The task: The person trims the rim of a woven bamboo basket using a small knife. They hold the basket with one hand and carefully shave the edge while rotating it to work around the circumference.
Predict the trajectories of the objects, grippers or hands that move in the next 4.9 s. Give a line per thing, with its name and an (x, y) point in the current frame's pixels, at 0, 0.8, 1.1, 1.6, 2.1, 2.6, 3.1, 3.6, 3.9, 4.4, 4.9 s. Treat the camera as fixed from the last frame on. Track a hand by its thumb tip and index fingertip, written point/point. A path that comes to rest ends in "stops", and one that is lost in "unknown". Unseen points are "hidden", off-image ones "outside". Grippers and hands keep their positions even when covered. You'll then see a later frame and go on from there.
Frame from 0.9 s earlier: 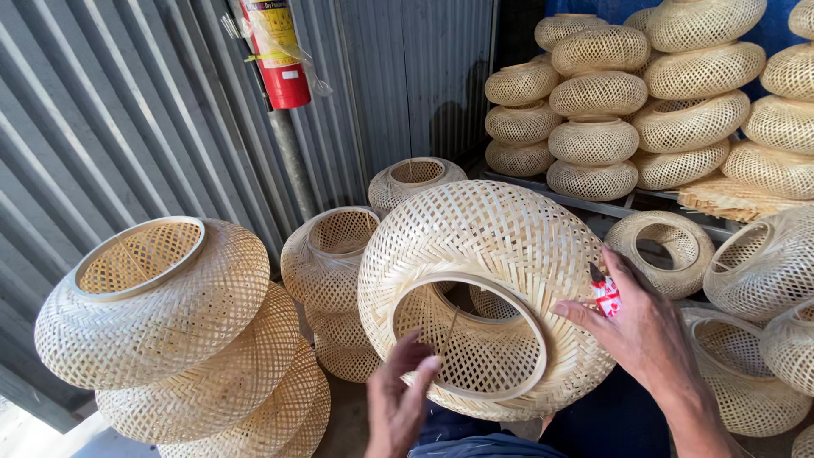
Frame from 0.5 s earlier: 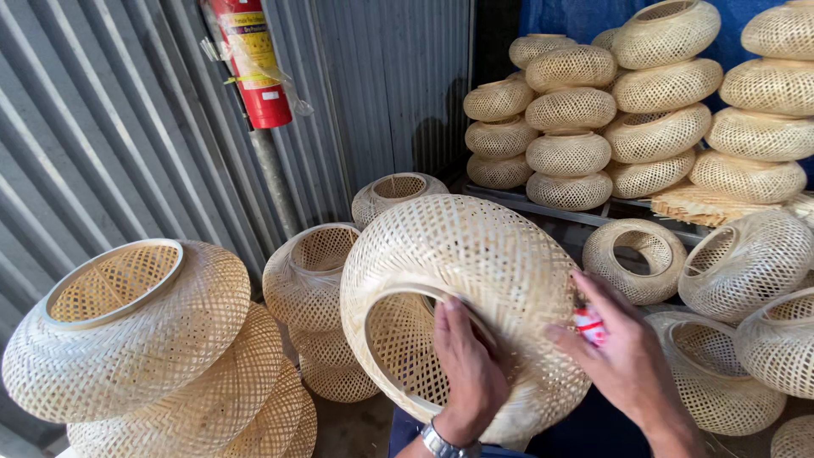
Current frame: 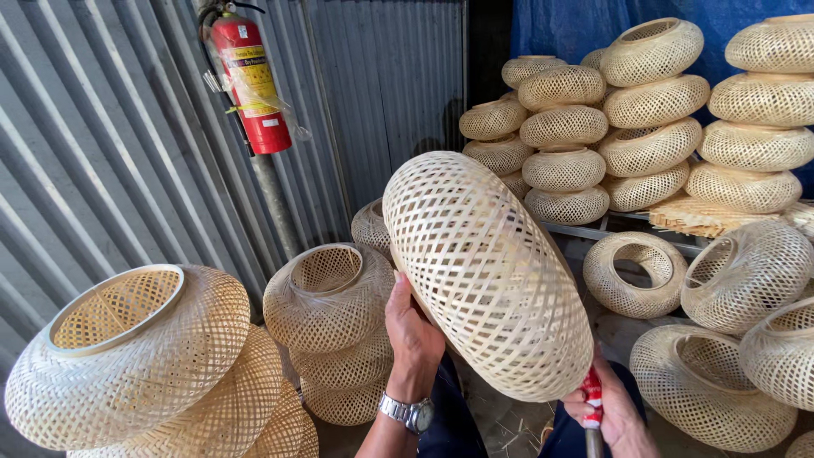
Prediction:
round woven bamboo basket: (488, 276) (464, 277) (460, 278) (453, 271) (453, 246) (439, 230) (423, 234) (452, 257) (454, 263) (462, 270) (454, 278)
knife with red-and-white wrapping: (591, 405) (556, 349) (532, 341) (536, 326) (537, 289) (531, 287) (528, 295) (557, 286) (574, 280) (533, 274) (519, 299)
left hand: (398, 274)/(422, 256) (402, 284)/(420, 271) (401, 287)/(417, 277) (392, 279)/(409, 271) (398, 270)/(414, 260) (399, 272)/(417, 266) (405, 286)/(419, 282) (410, 275)/(426, 271) (431, 275)/(439, 274) (449, 275)/(453, 279) (465, 304)/(448, 290)
right hand: (599, 349)/(586, 374) (516, 349)/(523, 306) (498, 338)/(504, 303) (516, 329)/(523, 306) (520, 294)/(518, 247) (519, 277)/(517, 240) (517, 275)/(513, 249) (569, 273)/(571, 244) (547, 285)/(547, 268) (514, 277)/(513, 259) (507, 305)/(507, 280)

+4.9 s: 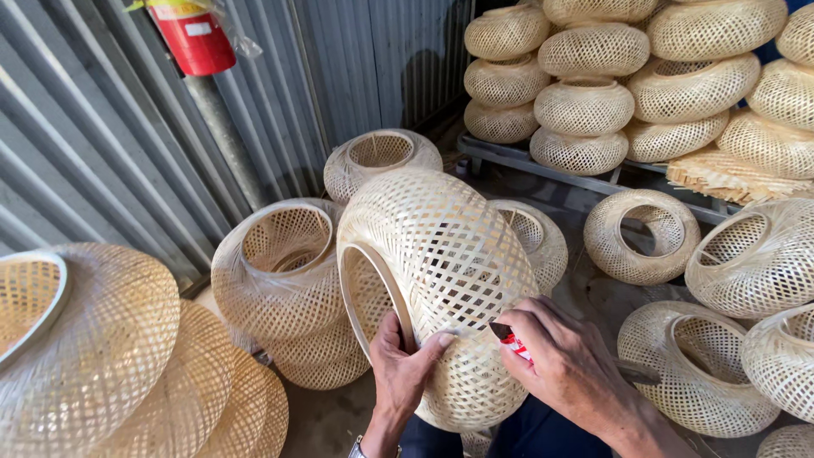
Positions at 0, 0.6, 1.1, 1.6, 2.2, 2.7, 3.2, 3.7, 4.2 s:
round woven bamboo basket: (436, 293) (412, 301) (399, 306) (393, 306) (385, 300) (381, 303) (391, 302) (423, 298) (436, 298)
knife with red-and-white wrapping: (519, 347) (478, 372) (473, 373) (479, 373) (477, 416) (484, 412) (508, 355) (533, 331) (540, 327)
left hand: (447, 334)/(427, 306) (446, 364)/(354, 306) (437, 364)/(344, 314) (433, 361)/(340, 317) (429, 350)/(334, 319) (421, 349)/(328, 319) (416, 352)/(339, 307) (373, 326)/(362, 294) (371, 313)/(387, 324)
right hand: (501, 350)/(505, 319) (463, 374)/(467, 341) (455, 370)/(462, 347) (454, 369)/(461, 343) (442, 425)/(443, 342) (449, 424)/(441, 351) (476, 353)/(479, 312) (489, 339)/(507, 275) (496, 335)/(515, 270)

